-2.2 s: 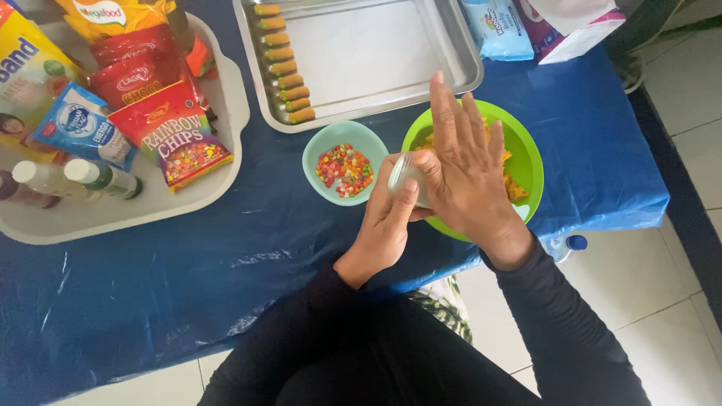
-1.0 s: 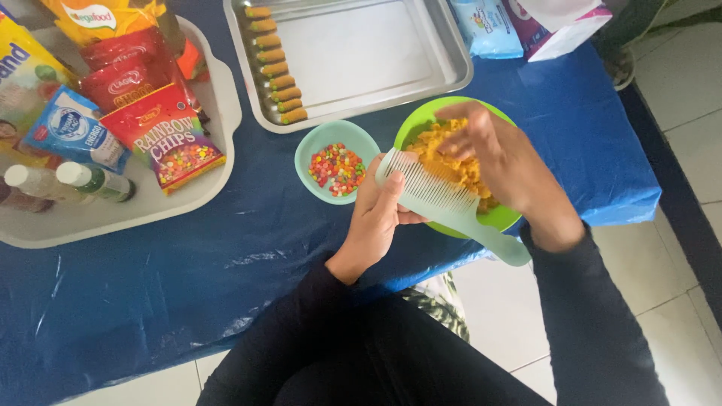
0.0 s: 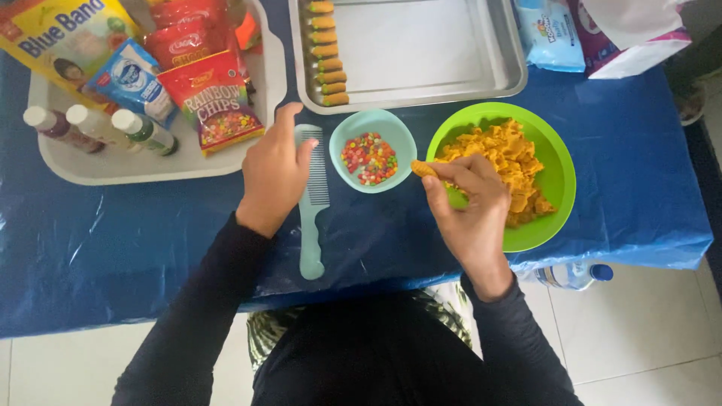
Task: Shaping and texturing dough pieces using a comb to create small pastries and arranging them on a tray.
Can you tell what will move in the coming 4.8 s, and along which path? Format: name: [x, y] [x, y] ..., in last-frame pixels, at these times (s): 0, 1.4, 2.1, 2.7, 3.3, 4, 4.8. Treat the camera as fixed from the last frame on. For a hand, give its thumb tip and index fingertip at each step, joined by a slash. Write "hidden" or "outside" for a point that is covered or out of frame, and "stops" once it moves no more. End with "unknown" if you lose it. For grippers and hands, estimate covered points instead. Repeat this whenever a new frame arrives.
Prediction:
mint green plastic comb: [309, 203] [267, 221] stops
small orange dough roll: [424, 169] [310, 160] [281, 147] [269, 140] [277, 144] [278, 142] [303, 161]
left hand: [311, 137]/[299, 105] [292, 114]/[356, 115] [269, 107]/[313, 89] [254, 101]/[294, 80] [264, 104]/[306, 86] [266, 103]/[308, 84] [295, 120]/[340, 104]
right hand: [426, 172]/[427, 166] [299, 158]/[296, 138] [376, 129]/[372, 130] [353, 139]/[363, 143] [385, 139]/[383, 144] [376, 164]/[383, 160] [366, 139]/[358, 138]

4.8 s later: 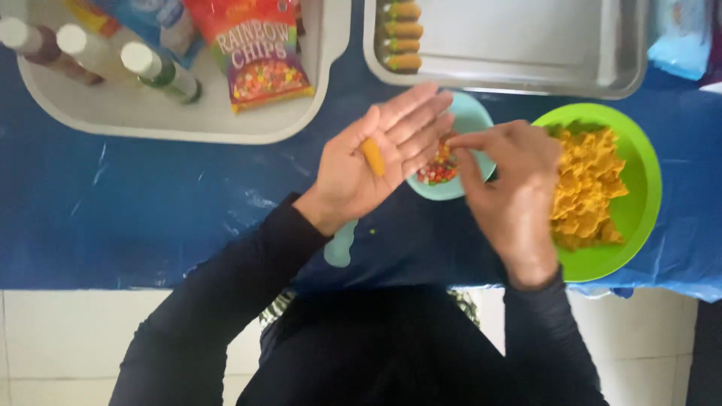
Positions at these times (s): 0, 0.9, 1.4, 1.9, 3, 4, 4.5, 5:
small orange dough roll: [373, 157] [356, 147] [365, 161] [376, 185] [370, 174] [360, 161] stops
tiny green candy chip: [372, 231] hidden hidden hidden hidden [359, 145] stops
left hand: [378, 107]/[432, 88] [345, 94]/[418, 69] [375, 119]/[435, 91] [392, 142]/[448, 119] [364, 112]/[430, 98] [336, 98]/[420, 92] [334, 98]/[419, 92] [332, 95]/[416, 87]
right hand: [460, 145]/[451, 142] [390, 251]/[392, 240] [391, 248]/[396, 247] [401, 174]/[400, 187] [375, 198]/[372, 165] [455, 140]/[465, 149] [444, 147]/[456, 146] [469, 142]/[471, 143]

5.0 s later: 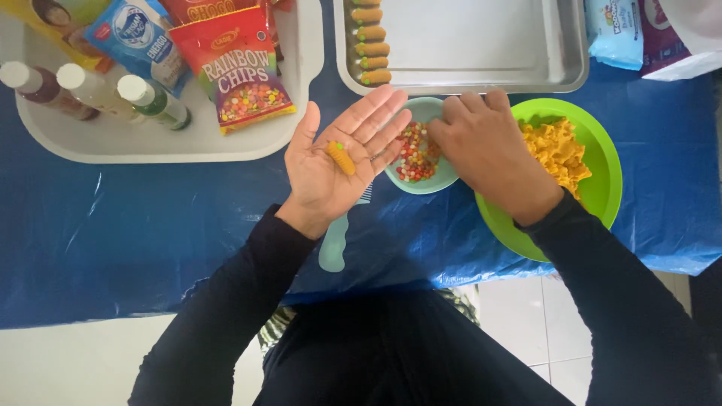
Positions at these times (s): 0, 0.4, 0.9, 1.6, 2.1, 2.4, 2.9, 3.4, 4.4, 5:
small orange dough roll: [342, 158] [341, 158] [341, 159] [343, 159] [343, 160] [344, 159] [334, 156] [334, 161] [394, 105] [412, 69]
left hand: [312, 103]/[387, 91] [311, 101]/[388, 91] [312, 103]/[387, 91] [315, 104]/[388, 92] [317, 104]/[390, 91] [334, 113]/[386, 85] [333, 120]/[363, 78] [338, 130]/[370, 81] [315, 115]/[371, 72] [323, 121]/[351, 138]
right hand: [442, 138]/[444, 139] [433, 140]/[438, 139] [429, 143]/[436, 142] [429, 136]/[438, 142] [419, 141]/[430, 136] [427, 140]/[436, 143] [343, 156]/[350, 166] [335, 161]/[341, 159] [403, 120]/[409, 102] [420, 63]/[425, 62]

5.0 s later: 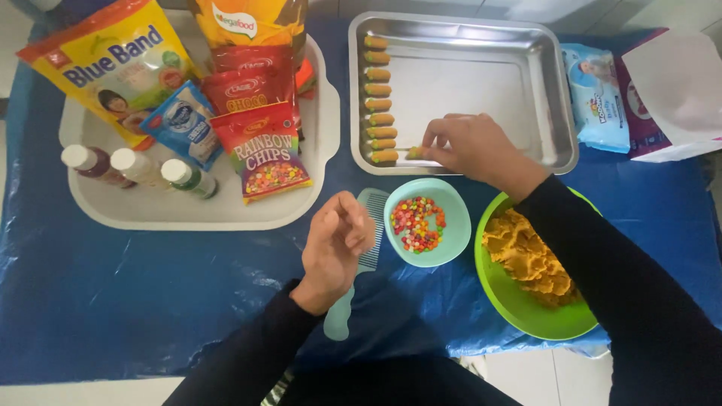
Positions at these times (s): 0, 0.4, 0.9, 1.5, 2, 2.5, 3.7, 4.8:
left hand: [336, 209]/[360, 224] [342, 210]/[367, 224] [345, 211]/[371, 222] [352, 221]/[372, 226] [547, 292]/[551, 301] [576, 258]/[579, 279] [553, 188]/[604, 196] [581, 202]/[640, 204]
right hand: [424, 149]/[429, 148] [419, 149]/[417, 139] [415, 155]/[417, 151] [573, 222]/[571, 217] [531, 254]/[552, 240] [559, 251]/[565, 254] [558, 252]/[554, 246] [545, 254]/[562, 249]

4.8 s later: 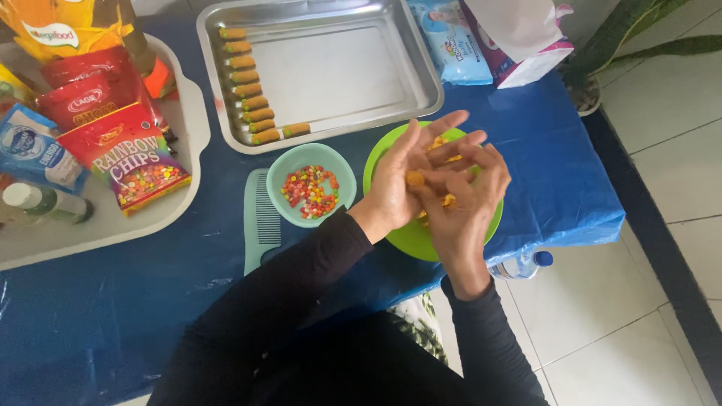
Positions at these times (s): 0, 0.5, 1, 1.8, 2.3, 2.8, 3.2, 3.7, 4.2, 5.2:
small orange dough roll: [415, 179] hidden hidden [419, 198] [417, 184] [416, 169] hidden hidden hidden [406, 165]
left hand: [407, 122]/[461, 112] [412, 124]/[471, 122] [402, 125]/[464, 119] [386, 119]/[455, 128] [386, 124]/[436, 122] [394, 116]/[452, 112] [424, 141]/[467, 125] [389, 117]/[459, 119] [377, 113]/[440, 106] [387, 112]/[444, 108]
right hand: [410, 182]/[423, 174] [423, 208]/[422, 109] [411, 241]/[408, 120] [457, 92]/[465, 42] [369, 226]/[363, 112] [528, 191]/[512, 80] [421, 164]/[412, 62] [387, 158]/[406, 59] [370, 172]/[383, 82] [403, 178]/[407, 152]

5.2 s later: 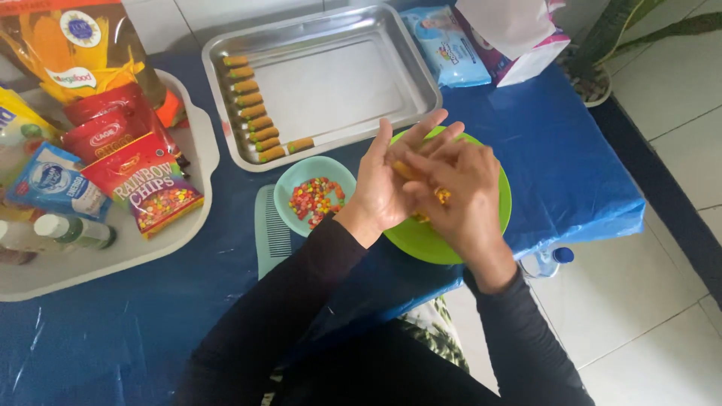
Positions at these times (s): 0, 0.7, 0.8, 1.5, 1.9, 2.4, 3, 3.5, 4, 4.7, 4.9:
mint green plastic comb: [266, 255] [266, 255] [266, 255] [266, 255] [266, 255] [233, 296] [410, 214] [410, 217] [392, 227] [424, 250] [426, 247]
small orange dough roll: [406, 170] [396, 178] [394, 179] [383, 187] [419, 180] [417, 190] [411, 193] [401, 214] [403, 219] [405, 226] [411, 220]
left hand: [383, 121]/[439, 112] [394, 129]/[448, 134] [396, 133]/[441, 143] [356, 147]/[374, 109] [267, 224]/[239, 193] [248, 249]/[238, 232] [370, 192]/[357, 164] [388, 200]/[374, 171] [373, 208]/[376, 180] [384, 225]/[387, 195] [378, 220]/[383, 196]
right hand: [403, 184]/[405, 158] [365, 191]/[357, 114] [373, 165]/[375, 88] [378, 197]/[386, 177] [410, 181]/[428, 175] [412, 196]/[423, 185] [415, 198]/[417, 185] [405, 188]/[390, 145] [368, 193]/[355, 147] [387, 174]/[373, 149] [414, 178]/[392, 155]

